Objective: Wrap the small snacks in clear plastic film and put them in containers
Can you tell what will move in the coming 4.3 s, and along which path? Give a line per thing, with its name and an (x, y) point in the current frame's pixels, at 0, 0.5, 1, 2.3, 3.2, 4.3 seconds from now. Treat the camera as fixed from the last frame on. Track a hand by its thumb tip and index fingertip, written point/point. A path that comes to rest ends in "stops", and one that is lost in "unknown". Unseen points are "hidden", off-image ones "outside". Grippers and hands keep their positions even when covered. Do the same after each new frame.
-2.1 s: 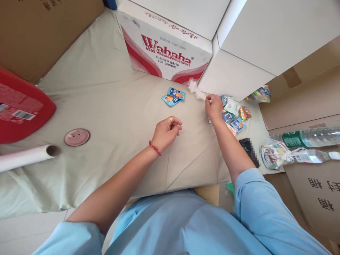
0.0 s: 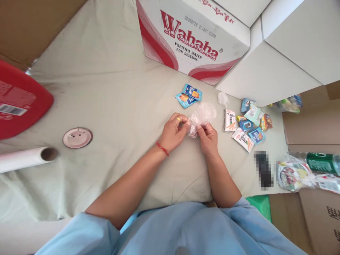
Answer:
clear plastic film sheet: (201, 117) (190, 114) (193, 120) (202, 128) (203, 136) (188, 152)
left hand: (190, 123)/(189, 125) (178, 108)/(173, 115) (189, 125)/(187, 109) (203, 147)/(207, 144) (184, 120)/(183, 124) (139, 153)/(128, 151)
right hand: (198, 125)/(196, 127) (205, 123)/(205, 123) (204, 128)/(204, 124) (212, 130)/(209, 124) (225, 153)/(222, 153) (220, 152)/(217, 156)

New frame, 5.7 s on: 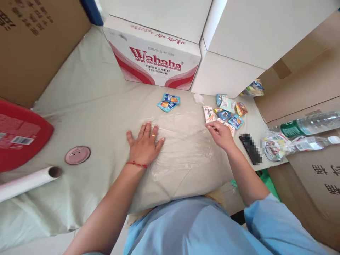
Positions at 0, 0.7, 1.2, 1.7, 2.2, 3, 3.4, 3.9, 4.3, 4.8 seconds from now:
clear plastic film sheet: (183, 145) (172, 147) stops
blue snack packet: (172, 99) (171, 91) (166, 101) (177, 94) (181, 102) (174, 139) (173, 139) (170, 141) (171, 138) (174, 139)
blue snack packet: (166, 106) (166, 106) (162, 102) (176, 95) (179, 104) (172, 140) (172, 140) (169, 142) (170, 140) (173, 139)
right hand: (208, 127)/(204, 128) (175, 91)/(170, 89) (171, 106)/(163, 99) (183, 92)/(178, 89) (182, 105)/(179, 99) (172, 148)/(165, 136) (173, 147)/(165, 137) (166, 147)/(160, 137) (168, 146)/(162, 138) (171, 148)/(168, 133)

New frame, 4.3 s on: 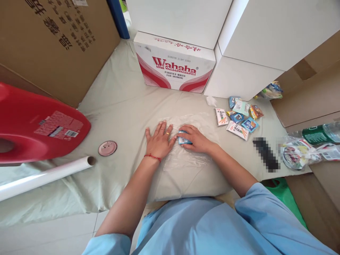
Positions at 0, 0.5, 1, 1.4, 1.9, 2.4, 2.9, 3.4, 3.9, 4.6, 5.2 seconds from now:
clear plastic film sheet: (184, 145) (184, 145) (184, 145) (184, 145) (189, 142) (182, 134) (184, 130) (182, 130) (188, 138) (188, 139) (183, 138)
blue snack packet: (184, 138) (187, 138) (186, 140) (189, 139) stops
blue snack packet: (183, 140) (187, 139) (185, 141) (188, 140) (191, 138) stops
left hand: (175, 136)/(172, 126) (174, 135)/(171, 124) (175, 135)/(172, 126) (172, 134)/(169, 123) (175, 149)/(182, 146) (175, 153)/(176, 154) (152, 141)/(150, 136) (180, 141)/(188, 136) (160, 135)/(165, 136) (167, 134)/(166, 132) (168, 130)/(163, 126)
right hand: (181, 145)/(176, 137) (184, 147)/(181, 132) (184, 146)/(179, 134) (189, 144)/(186, 133) (213, 156)/(208, 155) (199, 131)/(198, 133) (203, 120)/(200, 119) (186, 120)/(184, 120) (193, 144)/(181, 142) (189, 146)/(180, 141) (190, 145)/(182, 142)

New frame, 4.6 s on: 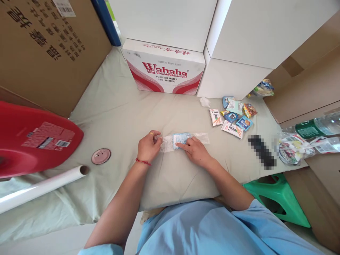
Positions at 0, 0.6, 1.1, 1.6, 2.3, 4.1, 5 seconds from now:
clear plastic film sheet: (183, 141) (178, 140) (188, 140) (188, 140) (173, 142) hidden (214, 104)
blue snack packet: (182, 140) (182, 140) (182, 140) (182, 140) (173, 142) hidden (214, 104)
blue snack packet: (182, 141) (182, 141) (182, 141) (182, 140) (173, 142) hidden (214, 104)
clear plastic film sheet: (205, 103) (205, 103) (205, 103) (205, 103) (205, 103) (201, 99) (170, 129)
left hand: (161, 138)/(160, 136) (161, 133)/(157, 130) (178, 147)/(181, 135) (179, 151)/(190, 145) (157, 141)/(163, 140) (176, 142)/(178, 141) (160, 130)/(160, 135)
right hand: (185, 148)/(176, 144) (185, 147)/(177, 145) (186, 149)/(178, 148) (199, 138)/(200, 136) (167, 153)/(172, 141) (206, 98)/(204, 97) (182, 129)/(183, 129)

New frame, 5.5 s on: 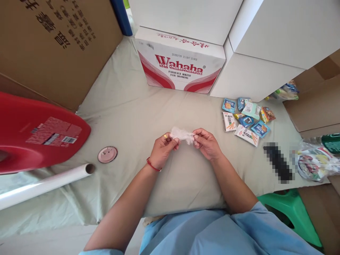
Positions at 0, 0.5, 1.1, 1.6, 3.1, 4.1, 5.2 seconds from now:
clear plastic film sheet: (182, 135) (189, 140) (190, 144) (183, 135) (191, 128) (181, 132) (178, 143)
left hand: (181, 139)/(177, 142) (180, 143)/(175, 144) (178, 138)/(174, 139) (156, 127)/(150, 130) (195, 134)/(183, 139) (172, 140)/(163, 143) (172, 143)/(168, 131)
right hand: (194, 136)/(193, 136) (200, 130)/(201, 132) (198, 138)/(197, 137) (213, 126)/(214, 125) (195, 132)/(193, 132) (206, 127)/(204, 128) (195, 139)/(200, 123)

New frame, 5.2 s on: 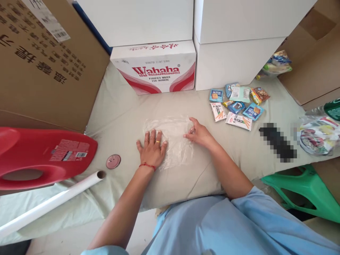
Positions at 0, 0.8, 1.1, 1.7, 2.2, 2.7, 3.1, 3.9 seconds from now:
clear plastic film sheet: (171, 142) (170, 142) (171, 142) (174, 141) (174, 141) (167, 136) (166, 134) (169, 133)
left hand: (165, 142)/(161, 132) (146, 141)/(145, 142) (146, 139)/(134, 139) (149, 132)/(148, 133) (132, 128)/(128, 129) unknown
right hand: (184, 134)/(188, 119) (189, 122)/(189, 123) (192, 118)/(196, 118) (194, 119)/(195, 117) (195, 120)/(195, 119) (195, 121)/(194, 121) (189, 125)/(190, 120) (193, 125)/(191, 124)

